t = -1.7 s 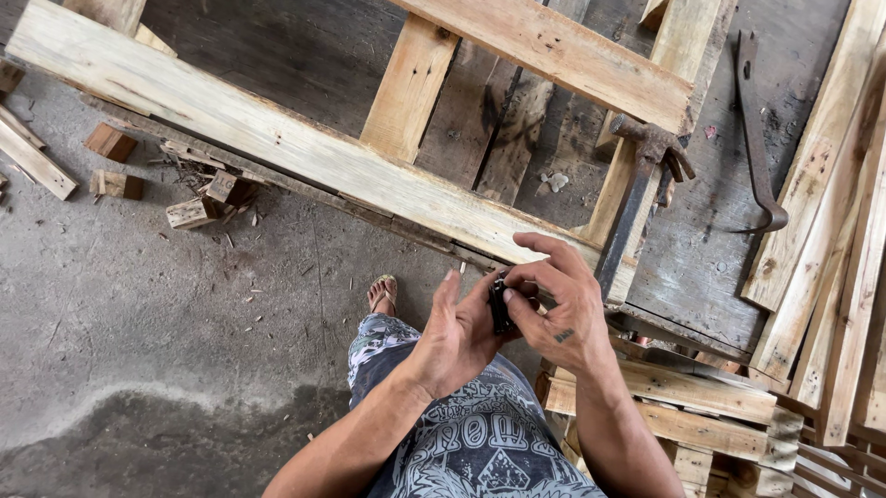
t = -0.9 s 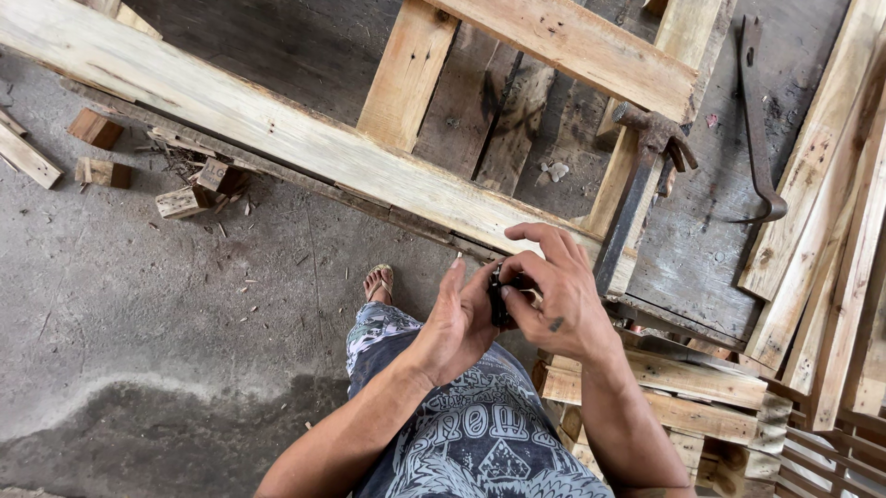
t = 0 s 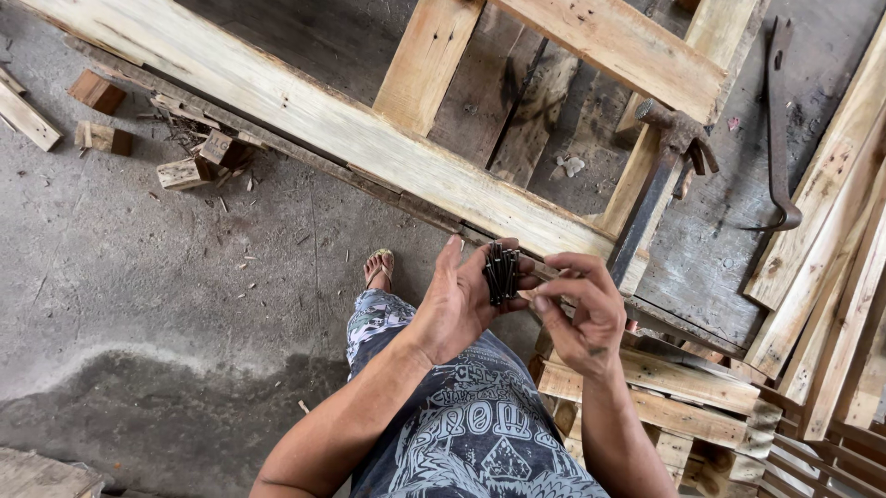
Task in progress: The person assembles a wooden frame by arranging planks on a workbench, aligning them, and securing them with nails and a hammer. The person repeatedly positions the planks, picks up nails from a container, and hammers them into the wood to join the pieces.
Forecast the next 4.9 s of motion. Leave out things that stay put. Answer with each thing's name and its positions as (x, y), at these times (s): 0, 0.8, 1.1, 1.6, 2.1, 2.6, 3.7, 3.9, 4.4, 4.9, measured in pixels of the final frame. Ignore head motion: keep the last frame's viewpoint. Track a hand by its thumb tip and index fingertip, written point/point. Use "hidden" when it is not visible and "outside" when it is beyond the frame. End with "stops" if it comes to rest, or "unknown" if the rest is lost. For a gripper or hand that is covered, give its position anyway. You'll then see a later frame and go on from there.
bunch of dark nails: (501, 274) (502, 286) (502, 286) (502, 282) (498, 277) (504, 280) (504, 280) (503, 279) (508, 284) (512, 291)
left hand: (447, 235)/(518, 244) (449, 248)/(521, 256) (448, 246)/(522, 256) (448, 238)/(524, 253) (435, 232)/(513, 243) (442, 238)/(525, 252) (445, 234)/(526, 247) (443, 234)/(520, 247) (445, 239)/(526, 248) (460, 248)/(525, 256)
right hand: (534, 295)/(537, 288) (517, 269)/(517, 254) (513, 267)/(513, 257) (539, 276)/(541, 273) (514, 310)/(520, 304) (501, 292)/(494, 270) (516, 280)/(518, 271) (557, 278)/(561, 276) (502, 348)/(533, 256) (496, 339)/(506, 254)

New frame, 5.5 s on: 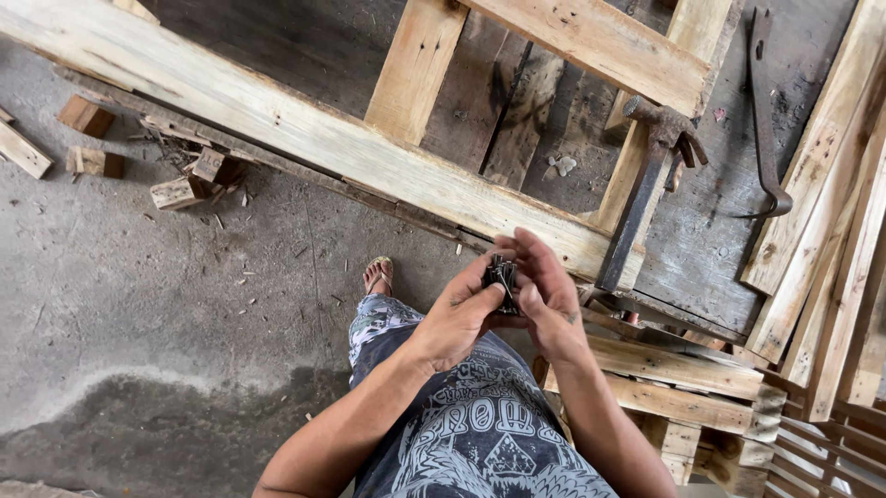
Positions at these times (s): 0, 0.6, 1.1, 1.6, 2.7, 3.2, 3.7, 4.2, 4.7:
bunch of dark nails: (501, 284) (486, 289) (495, 293) (510, 294) (515, 296) (511, 301) (504, 299) (503, 300) (497, 295)
left hand: (500, 286)/(517, 255) (493, 301)/(499, 264) (496, 300)/(511, 274) (494, 306)/(517, 270) (501, 326)/(526, 272) (503, 317)/(528, 277) (497, 322)/(513, 265) (501, 323)/(507, 263) (499, 325)/(515, 271)
right hand: (528, 294)/(515, 233) (507, 285)/(499, 269) (504, 291)/(503, 271) (497, 296)/(505, 269) (499, 300)/(509, 275) (505, 303)/(508, 274) (498, 304)/(501, 278) (501, 302)/(502, 276) (505, 305)/(512, 297)

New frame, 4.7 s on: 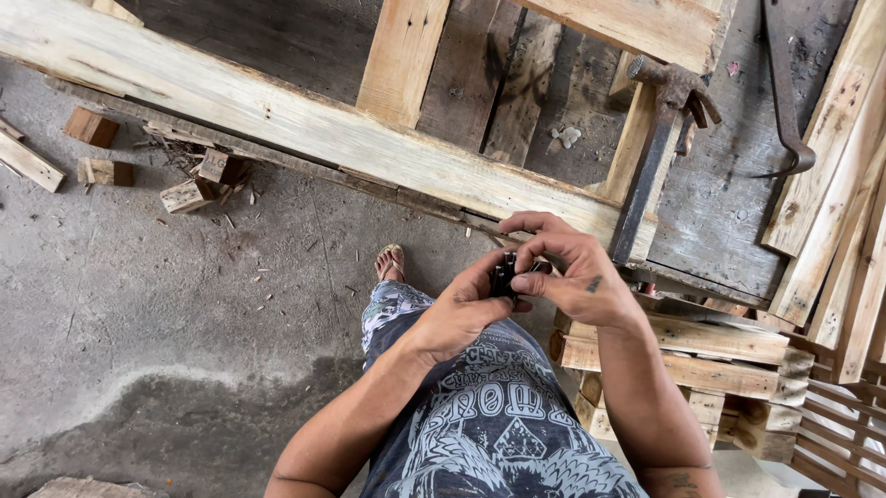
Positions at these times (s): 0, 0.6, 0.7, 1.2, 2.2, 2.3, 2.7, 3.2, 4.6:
left hand: (509, 306)/(522, 249) (501, 276)/(522, 241) (491, 263)/(520, 239) (477, 253)/(517, 243) (477, 258)/(518, 250) (478, 257)/(519, 252) (470, 248)/(520, 248) (465, 247)/(525, 249) (449, 237)/(524, 241)
right hand: (513, 285)/(520, 277) (544, 279)/(557, 272) (530, 290)/(544, 286) (518, 306)/(525, 292) (510, 281)/(509, 268) (511, 284)/(513, 274) (542, 289)/(545, 291) (504, 308)/(507, 270) (496, 285)/(494, 270)

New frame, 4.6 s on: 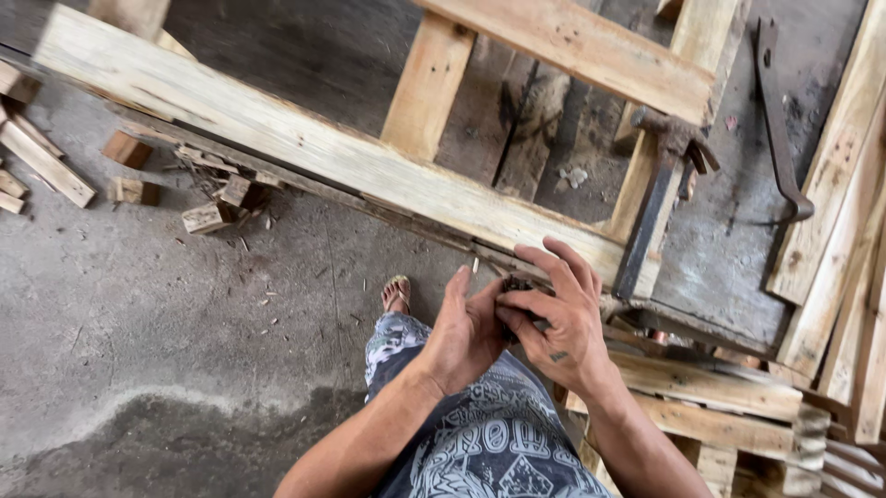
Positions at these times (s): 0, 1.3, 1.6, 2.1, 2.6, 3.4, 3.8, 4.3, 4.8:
bunch of dark nails: (514, 300) hidden hidden (417, 263) (399, 305) (461, 352) (540, 264) (581, 248) (583, 253)
claw hammer: (660, 180) (660, 180) (660, 180) (660, 180) (660, 180) (662, 182) (785, 289) (733, 348) (791, 315)
left hand: (461, 266)/(532, 274) (445, 282)/(444, 263) (438, 279)/(436, 261) (420, 271)/(417, 256) (416, 306)/(420, 303) (489, 355)/(484, 353) (562, 270)/(561, 264) (591, 250)/(599, 245) (592, 256)/(602, 248)
right hand: (504, 315)/(503, 299) (450, 266)/(425, 253) (428, 277)/(403, 255) (407, 261)/(393, 233) (476, 293)/(473, 268) (631, 199)/(631, 181) (731, 300)/(717, 277) (688, 356)/(682, 335) (702, 332)/(722, 306)

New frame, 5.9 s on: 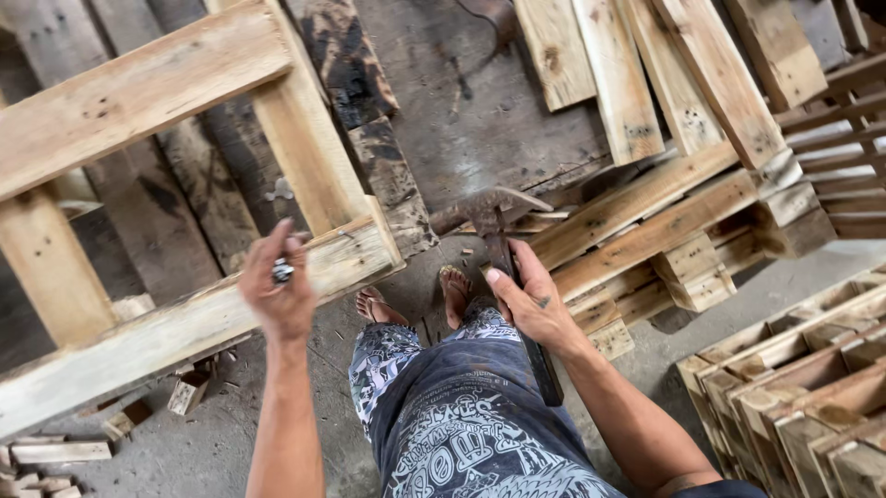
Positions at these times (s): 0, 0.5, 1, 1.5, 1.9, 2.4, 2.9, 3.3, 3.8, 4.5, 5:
bunch of dark nails: (282, 270) (302, 262) (325, 250) hidden hidden hidden hidden hidden hidden (299, 224) (244, 220)
claw hammer: (501, 263) (511, 271) (491, 261) (428, 209) (544, 232) (555, 213) (577, 166) (500, 93) (450, 157) (485, 162) (427, 177)
long pale wooden plank: (104, 357) (96, 365) (94, 363) (116, 358) (117, 354) (114, 349) (118, 345) (118, 343) (124, 341) (106, 337) (106, 337)
left hand: (299, 240)/(293, 223) (322, 240)/(306, 236) (326, 230)/(322, 237) (334, 225)/(329, 238) (335, 221)/(332, 236) (335, 217)/(334, 231) (333, 211)/(331, 223) (328, 208)/(327, 216) (324, 206)/(330, 212) (300, 206)/(293, 203) (254, 195)/(250, 181)
right hand: (489, 274)/(489, 247) (494, 288)/(499, 256) (493, 273)/(493, 239) (476, 224)/(473, 205) (631, 185)/(655, 108) (639, 143)/(633, 126) (679, 156)/(682, 127) (551, 170)/(564, 154) (504, 200)/(516, 189) (450, 192)/(467, 191) (466, 194)/(475, 174)

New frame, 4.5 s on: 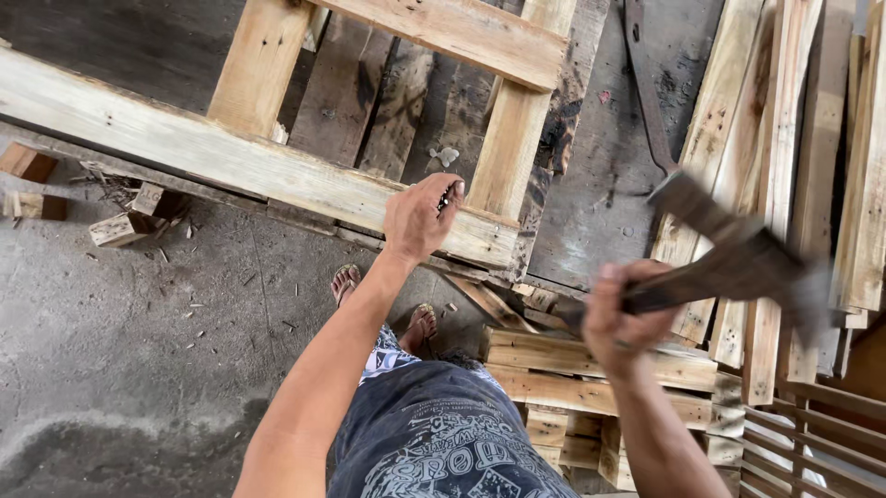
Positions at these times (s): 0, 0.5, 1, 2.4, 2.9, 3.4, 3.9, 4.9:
bunch of dark nails: (446, 199) (417, 165) (280, 334) outside hidden hidden hidden hidden
claw hammer: (699, 277) (545, 244) (571, 225) outside stops
long pale wooden plank: (226, 158) (226, 158) (226, 158) (218, 152) (206, 147) (201, 142) (189, 136) (219, 149)
left hand: (460, 190)/(456, 183) (449, 158)/(448, 146) (287, 318)/(288, 303) (21, 140)/outside (44, 143)/(51, 45) (22, 136)/(44, 33) (14, 140)/(46, 37) (31, 152)/(48, 45)
right hand: (593, 270)/(602, 278) (542, 276)/(559, 268) (556, 268)/(577, 268) (47, 71)/(101, 23) (90, 105)/(157, 42) (53, 102)/(140, 35) (108, 39)/(174, 11) (94, 36)/outside

